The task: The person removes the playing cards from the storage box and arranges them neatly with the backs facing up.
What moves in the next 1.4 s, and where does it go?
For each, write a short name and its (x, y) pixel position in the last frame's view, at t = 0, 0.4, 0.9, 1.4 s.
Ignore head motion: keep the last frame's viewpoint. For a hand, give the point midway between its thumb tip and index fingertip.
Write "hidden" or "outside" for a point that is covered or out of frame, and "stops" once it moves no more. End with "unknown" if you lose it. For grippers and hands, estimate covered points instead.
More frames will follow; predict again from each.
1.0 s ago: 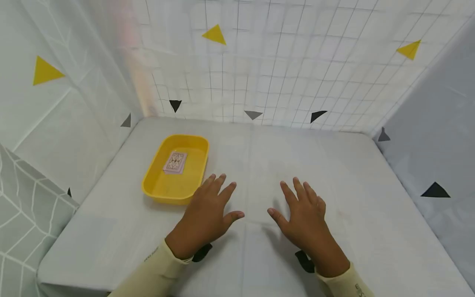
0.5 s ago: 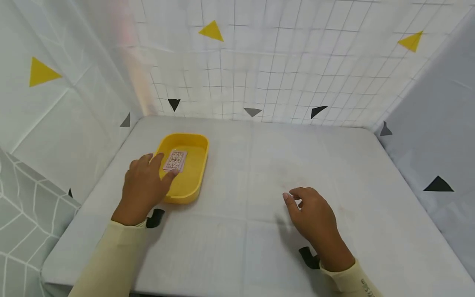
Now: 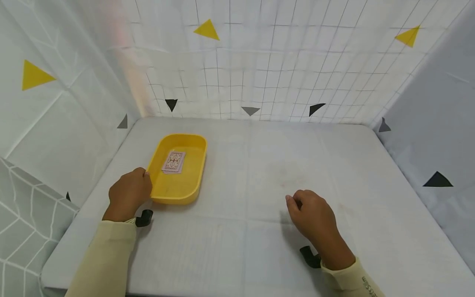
yellow plastic tray: (177, 168) (186, 169) (203, 178) (219, 185)
red-backed playing card: (174, 161) (179, 163) (192, 171) (204, 177)
left hand: (151, 177) (160, 184) (175, 193) (195, 202)
right hand: (295, 205) (293, 198) (289, 190) (263, 168)

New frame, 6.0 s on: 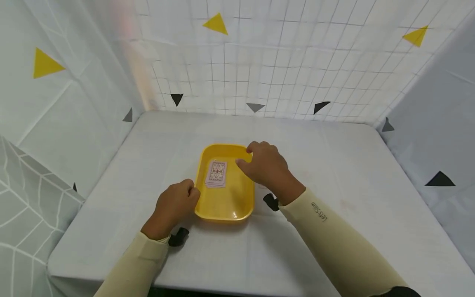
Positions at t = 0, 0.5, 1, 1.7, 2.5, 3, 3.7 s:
red-backed playing card: (217, 172) (217, 172) (213, 172) (214, 170) (231, 160) (288, 170) (292, 178)
right hand: (248, 157) (223, 169) (222, 180) (227, 176) (240, 166) (298, 177) (306, 186)

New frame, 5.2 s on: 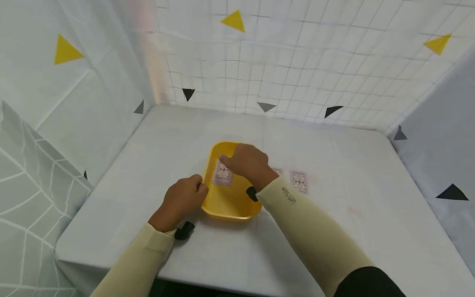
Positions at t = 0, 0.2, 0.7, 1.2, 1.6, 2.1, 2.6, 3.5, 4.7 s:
red-backed playing card: (223, 172) (223, 172) (222, 171) (223, 167) (224, 161) (253, 155) (313, 172) (323, 188) (323, 188)
right hand: (234, 162) (231, 168) (229, 178) (232, 176) (232, 164) (263, 158) (321, 177) (339, 189) (255, 156)

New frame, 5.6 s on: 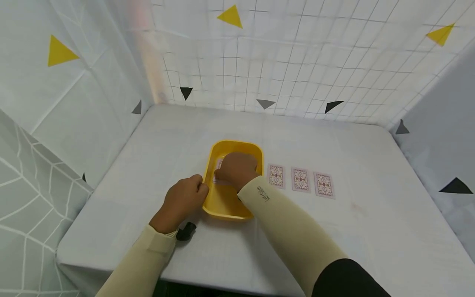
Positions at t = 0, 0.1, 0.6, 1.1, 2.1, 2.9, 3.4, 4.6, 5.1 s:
red-backed playing card: (222, 170) (223, 170) (223, 168) (223, 166) (299, 161) (352, 185) (350, 190) stops
right hand: (229, 175) (229, 177) (235, 176) (233, 171) (306, 169) (360, 192) (364, 197) (275, 157) (238, 154)

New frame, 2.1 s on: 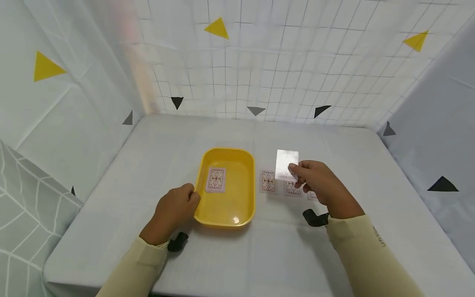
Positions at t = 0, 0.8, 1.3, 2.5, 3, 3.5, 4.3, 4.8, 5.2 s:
red-backed playing card: (286, 165) (340, 187) (339, 191) stops
red-backed playing card: (216, 179) (216, 179) (216, 179) (216, 179) (216, 179) (216, 179) (215, 176) (217, 170) (230, 167)
right hand: (296, 172) (350, 193) (353, 198) (264, 161) (228, 160) (222, 181) (227, 181) (228, 176) (239, 171)

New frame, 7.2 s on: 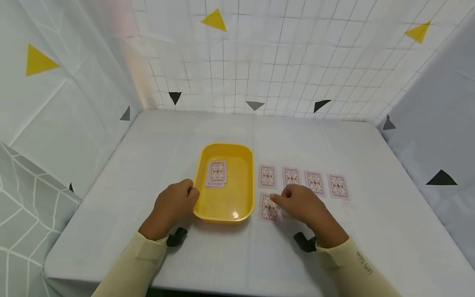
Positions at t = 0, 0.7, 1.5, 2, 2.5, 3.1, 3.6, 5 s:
red-backed playing card: (217, 172) (217, 172) (217, 172) (216, 173) (215, 173) (219, 165) (266, 172) (295, 211)
right hand: (282, 201) (249, 168) (220, 175) (222, 180) (226, 177) (229, 168) (276, 177) (308, 216)

